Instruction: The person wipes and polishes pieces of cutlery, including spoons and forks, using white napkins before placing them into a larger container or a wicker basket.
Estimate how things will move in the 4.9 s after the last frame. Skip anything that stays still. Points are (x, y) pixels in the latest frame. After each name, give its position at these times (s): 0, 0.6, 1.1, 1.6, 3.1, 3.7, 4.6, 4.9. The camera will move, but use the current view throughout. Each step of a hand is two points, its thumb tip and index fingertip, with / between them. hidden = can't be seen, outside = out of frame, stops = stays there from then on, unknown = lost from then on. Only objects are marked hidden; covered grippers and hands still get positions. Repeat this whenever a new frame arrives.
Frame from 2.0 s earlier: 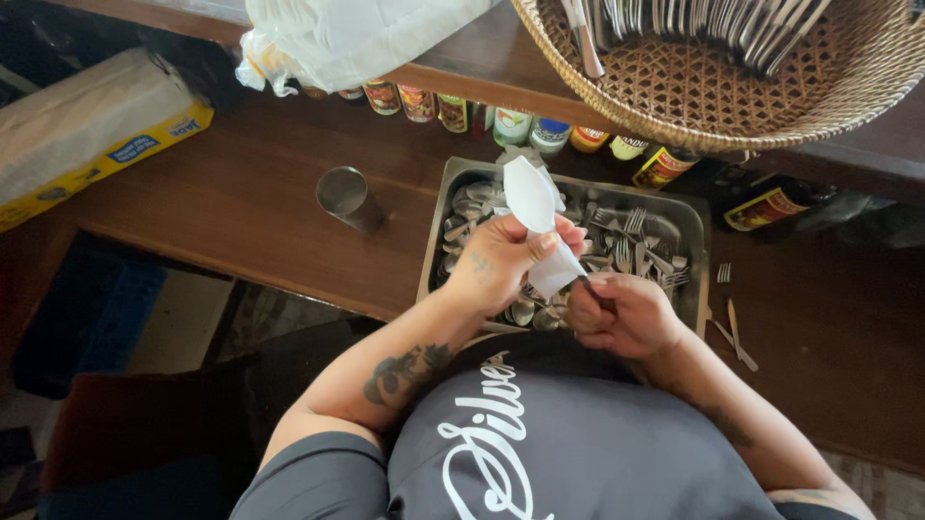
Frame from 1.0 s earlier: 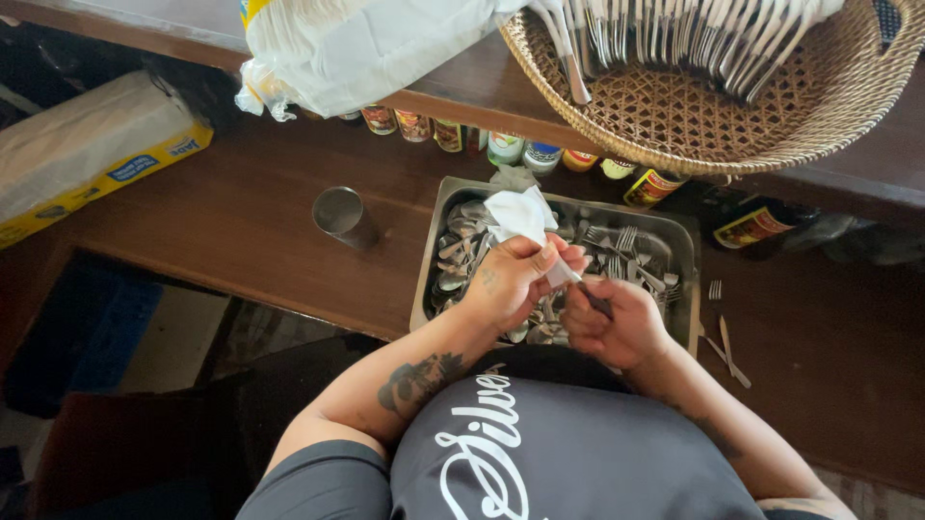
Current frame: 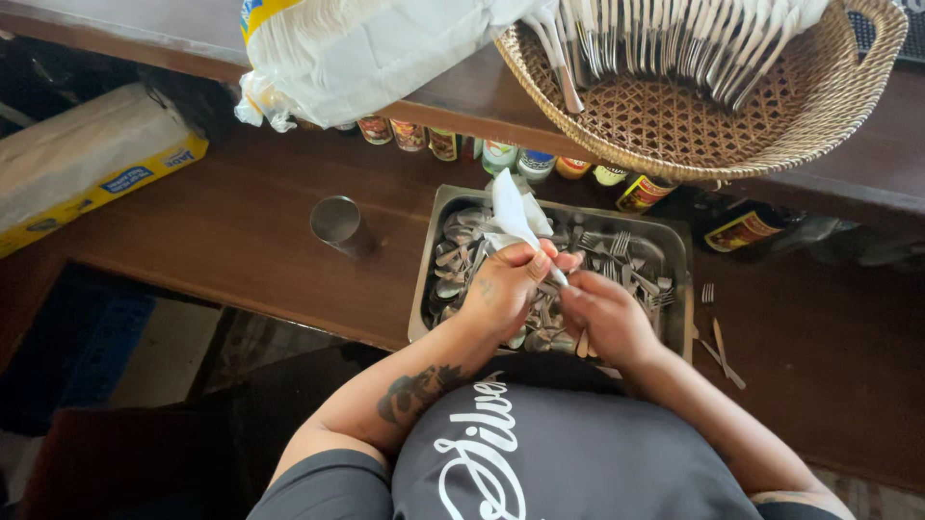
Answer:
napkin-wrapped cutlery set: (530, 240) (531, 232) (653, 69) (617, 44) (595, 52) (593, 70) stops
left hand: (546, 254)/(553, 257) (557, 261)/(564, 257) (508, 275)/(502, 248) (468, 318)/(463, 295) stops
right hand: (578, 290)/(577, 309) (560, 276)/(567, 277) (652, 160)/(672, 156) (633, 77)/(646, 69) (718, 157)/(726, 142) (578, 41)/(602, 40) (608, 35)/(611, 31) (610, 41)/(607, 45)

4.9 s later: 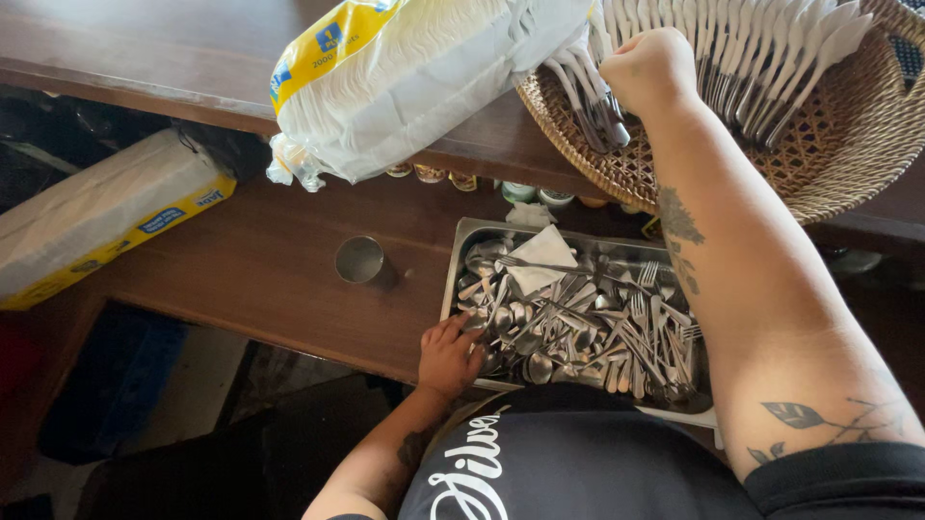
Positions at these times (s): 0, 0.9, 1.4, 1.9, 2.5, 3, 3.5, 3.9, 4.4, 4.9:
napkin-wrapped cutlery set: (601, 92) (602, 92) (603, 91) (591, 109) stops
white paper napkin: (541, 260) (541, 260) (541, 260) (541, 260) (541, 260) (541, 260) (539, 252) (538, 251) (537, 263) (540, 287)
left hand: (480, 350)/(479, 330) (480, 349)/(479, 329) (481, 347)/(480, 325) (477, 347)/(477, 327) (478, 344)/(477, 324) (480, 343)/(480, 325) (480, 343)/(479, 324) (479, 343)/(479, 324) (479, 343)/(479, 324) (523, 302)/(506, 260)
right hand: (616, 69)/(613, 73) (595, 78)/(605, 86) (595, 75)/(610, 74) (632, 84)/(639, 85) (564, 254)/(577, 239) (539, 274)/(536, 262) (534, 277)/(533, 263) (538, 267)/(536, 258) (557, 266)/(555, 258) (564, 277)/(554, 262)

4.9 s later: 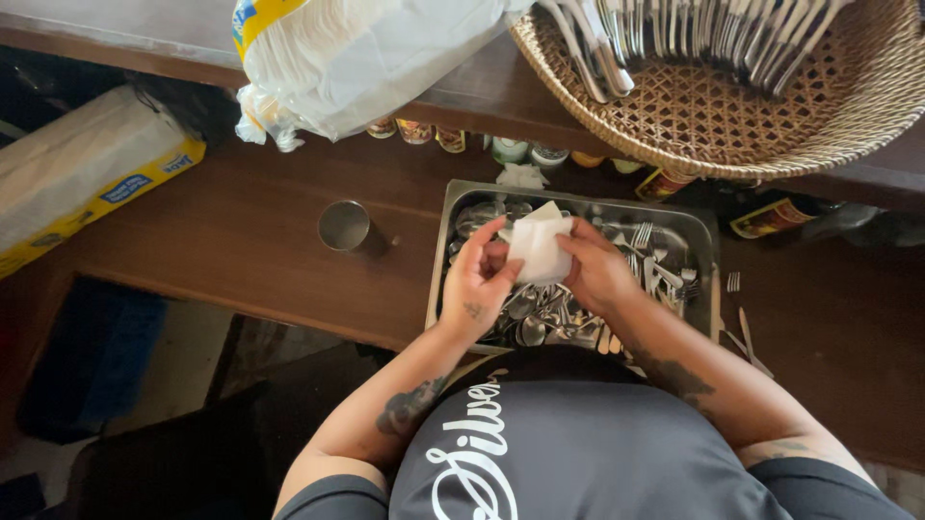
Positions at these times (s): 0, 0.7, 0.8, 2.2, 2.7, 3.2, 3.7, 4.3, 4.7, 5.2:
white paper napkin: (541, 250) (552, 260) (552, 261) (550, 286) (552, 286) (553, 287) (549, 291) (576, 274) (544, 298) (539, 278)
second white paper napkin: hidden hidden hidden hidden hidden hidden hidden (476, 217) (534, 226) (534, 226)
left hand: (522, 266)/(505, 224) (517, 266)/(502, 220) (517, 268)/(503, 220) (533, 269)/(554, 251) (530, 271)/(554, 252) (532, 279)/(530, 226) (533, 277)/(535, 246) (475, 226)/(474, 228) (524, 252)/(540, 246) (525, 264)/(546, 243)
right hand: (564, 241)/(552, 226) (562, 253)/(569, 236) (562, 254)/(569, 236) (553, 275)/(557, 259) (554, 273)/(556, 258) (558, 274)/(560, 258) (553, 275)/(549, 261) (570, 265)/(565, 251) (545, 289)/(542, 265) (553, 275)/(554, 256)

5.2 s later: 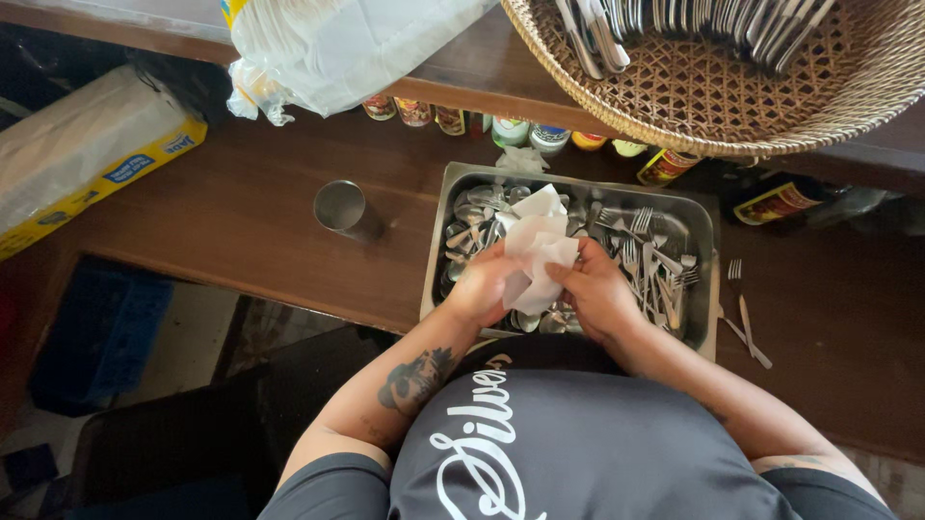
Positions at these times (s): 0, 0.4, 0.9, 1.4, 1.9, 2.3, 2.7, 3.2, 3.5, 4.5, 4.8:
white paper napkin: (536, 266) (525, 254) (417, 254) (433, 251) (483, 232) (526, 241) (526, 241) (420, 219) (433, 229) (463, 230) (465, 231)
second white paper napkin: (536, 207) (536, 207) (536, 207) (513, 215) (508, 264) (536, 273) (558, 263) (459, 221) (480, 228) (511, 237) (505, 239)
left hand: (522, 252)/(544, 231) (508, 252)/(511, 211) (408, 250)/(396, 213) (419, 245)/(412, 211) (481, 234)/(490, 214) (515, 241)/(526, 203) (511, 243)/(519, 221) (425, 233)/(422, 206) (430, 235)/(429, 209) (458, 243)/(461, 217) (462, 247)/(468, 221)
right hand: (551, 263)/(552, 244) (559, 256)/(561, 243) (529, 239)/(532, 223) (526, 234)/(529, 228) (544, 234)/(535, 232) (548, 258)/(559, 237) (585, 241)/(595, 231) (601, 248)/(601, 243) (593, 240)/(600, 241) (641, 296)/(652, 286) (640, 282)/(657, 279)

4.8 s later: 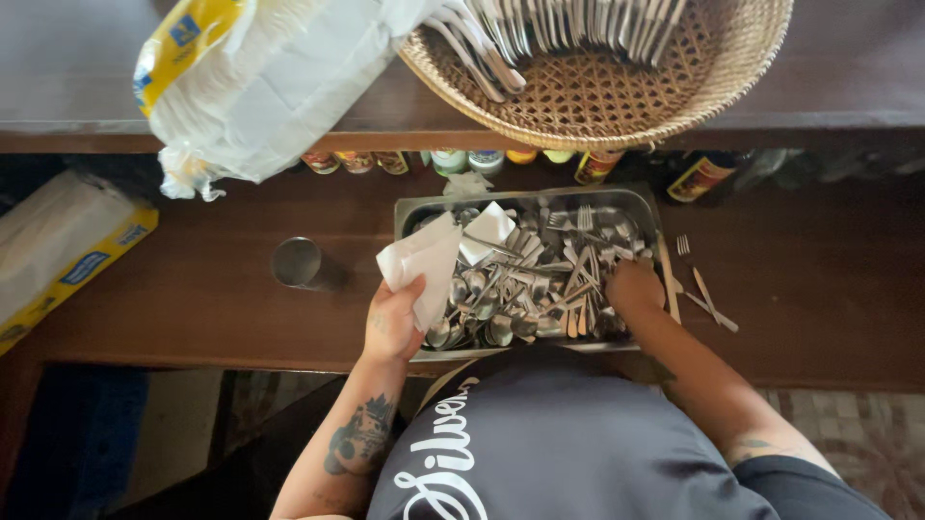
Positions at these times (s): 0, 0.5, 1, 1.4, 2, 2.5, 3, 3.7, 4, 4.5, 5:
white paper napkin: (422, 263) (434, 276) (459, 260) (466, 267) (461, 261) (482, 256) (500, 267) (512, 275) (523, 273) (502, 283) (516, 287)
second white paper napkin: (429, 274) (444, 288) (462, 281) (461, 289) (455, 280) hidden hidden hidden hidden hidden hidden
steel spoon and fork pair: (622, 257) (615, 257) (521, 281) (520, 299) (513, 297) (493, 303) (502, 322) (505, 322) (507, 322) (506, 319) (515, 325)
left hand: (421, 279)/(424, 253) (424, 274)/(430, 249) (458, 265)/(467, 241) (418, 242)/(471, 241) (457, 254)/(477, 246) (489, 257)/(499, 234) (498, 273)/(471, 175) (506, 281)/(483, 184) (509, 281)/(489, 185) (504, 275)/(493, 186) (505, 279)/(510, 179)
right hand: (610, 277)/(625, 270) (608, 275)/(612, 272) (543, 306)/(529, 273) (528, 307)/(510, 294) (518, 305)/(507, 301) (493, 317)/(506, 309) (543, 254)/(539, 233) (549, 257)/(547, 236) (549, 272)/(553, 260) (543, 295)/(505, 265) (522, 281)/(523, 254)

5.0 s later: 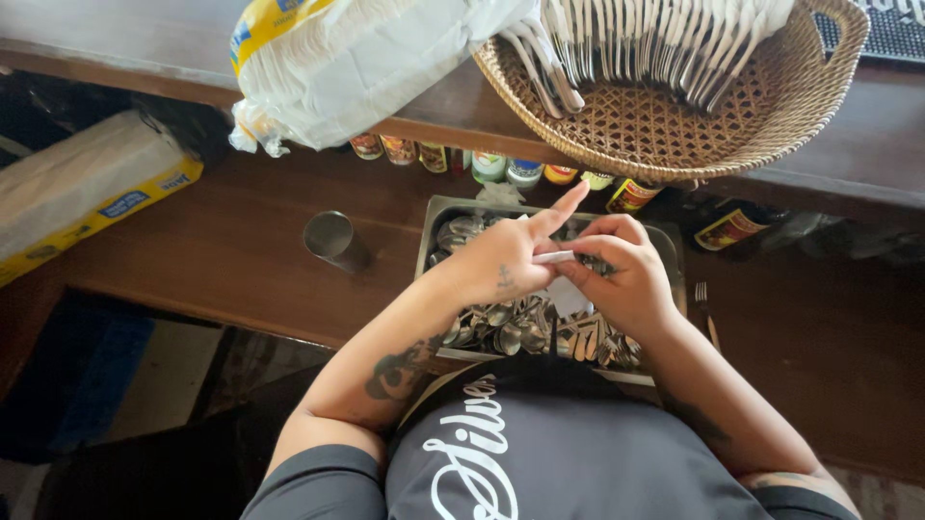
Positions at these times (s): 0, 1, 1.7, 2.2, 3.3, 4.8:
white paper napkin: (562, 280) (552, 289) (531, 278) (519, 236) (529, 251) (517, 238)
steel spoon and fork pair: (555, 315) (554, 323) (540, 312) (539, 274) (548, 287) (546, 277)
left hand: (555, 270)/(579, 180) (552, 309)/(550, 300) (529, 251)/(532, 261) (507, 215)/(518, 219) (527, 239)/(537, 235) (522, 250)/(534, 239)
right hand: (566, 277)/(573, 251) (563, 268)/(572, 254) (548, 283)/(556, 254) (543, 282)/(535, 298) (558, 295)/(544, 256) (560, 286)/(556, 308)

